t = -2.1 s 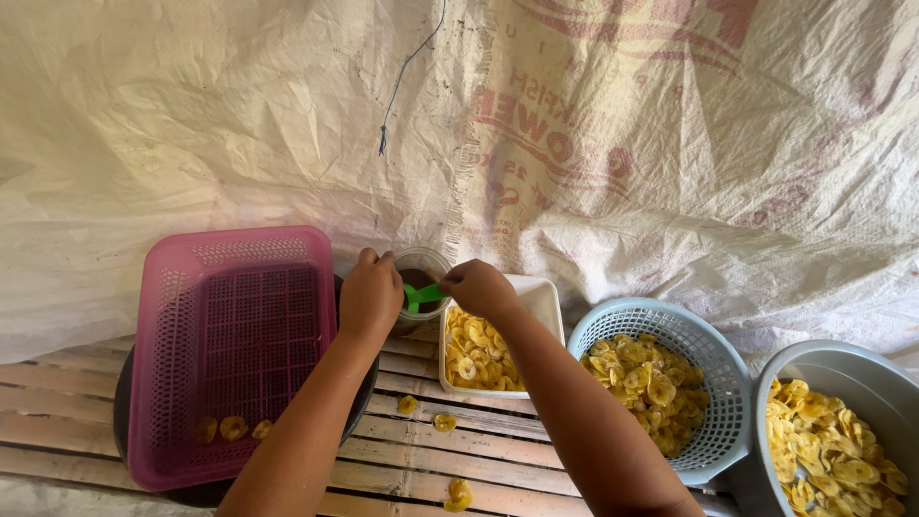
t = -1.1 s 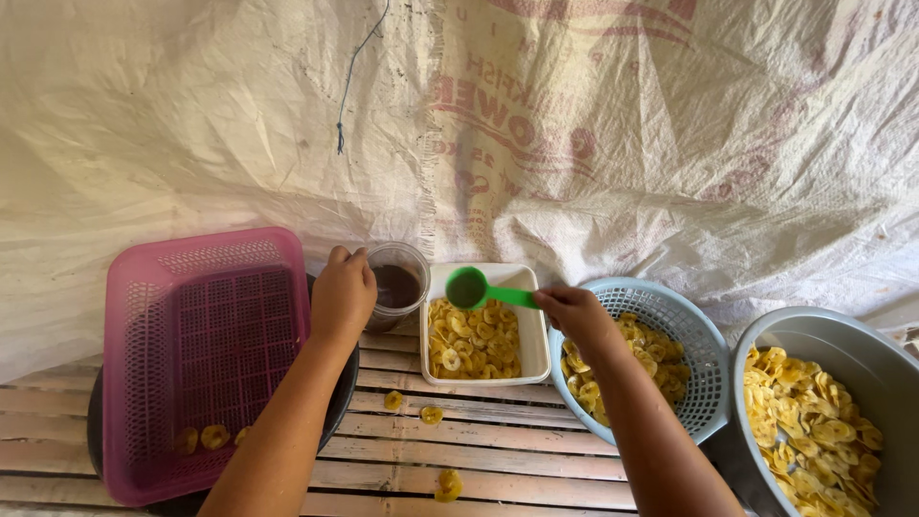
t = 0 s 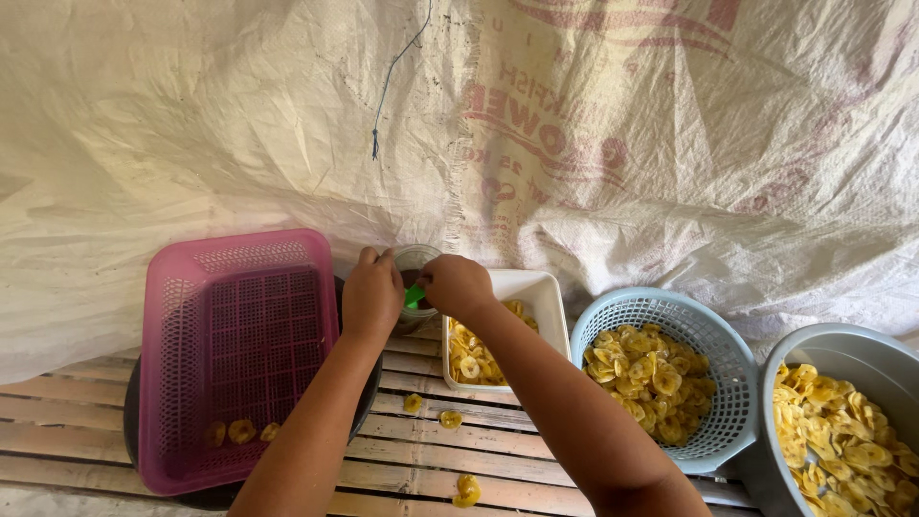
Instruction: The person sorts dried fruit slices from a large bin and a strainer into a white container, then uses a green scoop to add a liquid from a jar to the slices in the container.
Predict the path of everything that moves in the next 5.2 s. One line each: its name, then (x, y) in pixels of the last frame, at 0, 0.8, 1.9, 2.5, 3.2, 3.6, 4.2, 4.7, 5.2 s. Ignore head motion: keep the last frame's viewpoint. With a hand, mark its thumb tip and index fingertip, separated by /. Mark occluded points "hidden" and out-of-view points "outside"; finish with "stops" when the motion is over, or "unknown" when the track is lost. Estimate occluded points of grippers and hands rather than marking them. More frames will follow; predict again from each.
green plastic scoop: (415, 294) (488, 274) (414, 276) stops
white square container of banana slices: (503, 329) (503, 329) (503, 329) (520, 322) (518, 336) (511, 318) (512, 328) stops
left hand: (392, 266)/(392, 252) (394, 264)/(393, 252) (372, 245)/(369, 231) (453, 334)/(445, 315) (452, 338)/(453, 334) (450, 342)/(447, 326) stops
right hand: (422, 286)/(426, 285) (541, 276)/(532, 282) (498, 279)/(502, 257) (578, 360)/(599, 319) (585, 368)/(588, 316) (579, 360)/(582, 313) (579, 371)/(582, 323) (579, 374)/(581, 330) (582, 372)/(583, 332)

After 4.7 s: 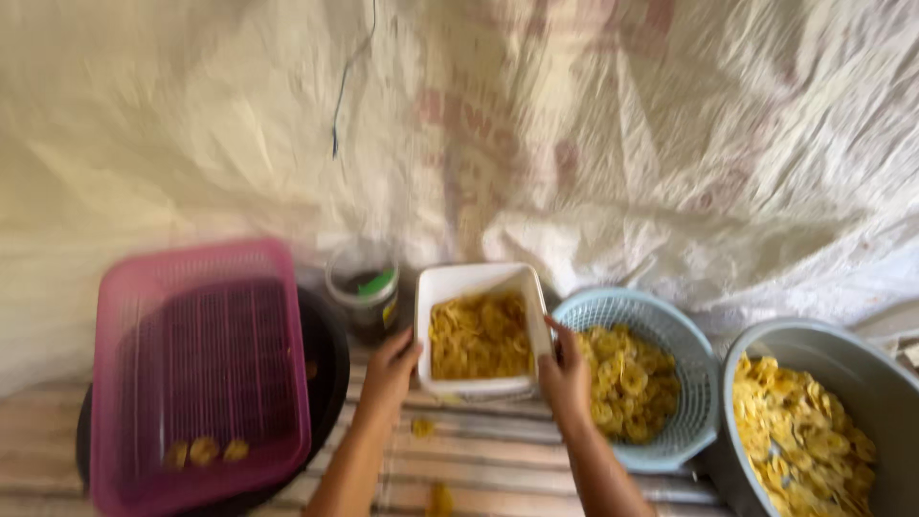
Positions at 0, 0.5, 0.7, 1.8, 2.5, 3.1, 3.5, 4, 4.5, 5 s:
left hand: (419, 343)/(417, 327) (418, 338)/(418, 324) (416, 342)/(414, 325) (413, 328)/(412, 307) (416, 342)/(417, 323) (418, 331)/(414, 309) (414, 346)/(412, 329) (416, 349)/(415, 332) stops
right hand: (546, 367)/(546, 324) (549, 365)/(548, 326) (548, 361)/(551, 320) (548, 351)/(553, 310) (549, 359)/(552, 322) (550, 349)/(554, 308) (547, 367)/(548, 328) (545, 364)/(548, 329) (546, 367)/(549, 327) (553, 372)/(557, 333)

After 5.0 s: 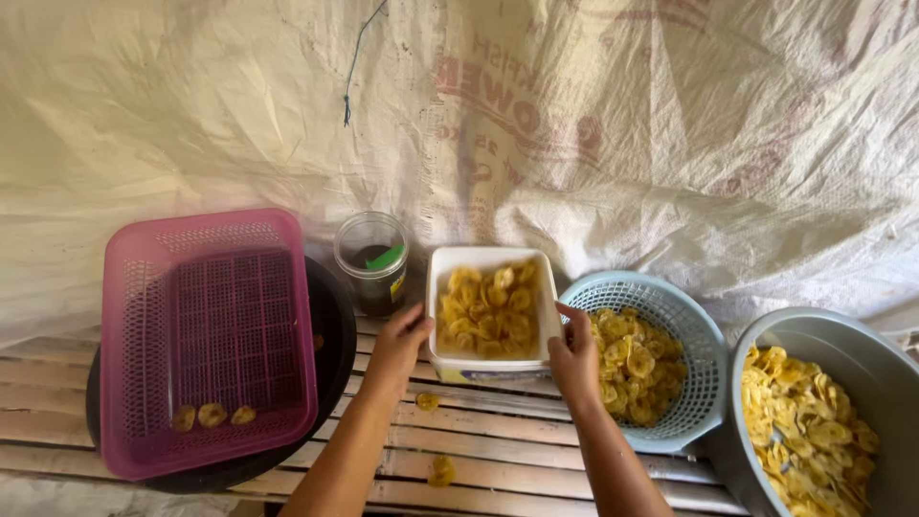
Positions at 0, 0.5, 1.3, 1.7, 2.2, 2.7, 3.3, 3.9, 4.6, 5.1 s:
left hand: (429, 331)/(424, 314) (426, 330)/(423, 312) (428, 321)/(424, 301) (428, 318)/(426, 295) (426, 317)/(425, 292) (428, 320)/(424, 296) (424, 332)/(420, 312) (427, 313)/(425, 290) (428, 321)/(426, 304) (427, 318)/(420, 299)
right hand: (559, 355)/(565, 316) (557, 352)/(561, 313) (556, 351)/(561, 311) (556, 333)/(561, 294) (558, 326)/(562, 289) (559, 337)/(565, 296) (559, 360)/(563, 319) (559, 344)/(566, 300) stops

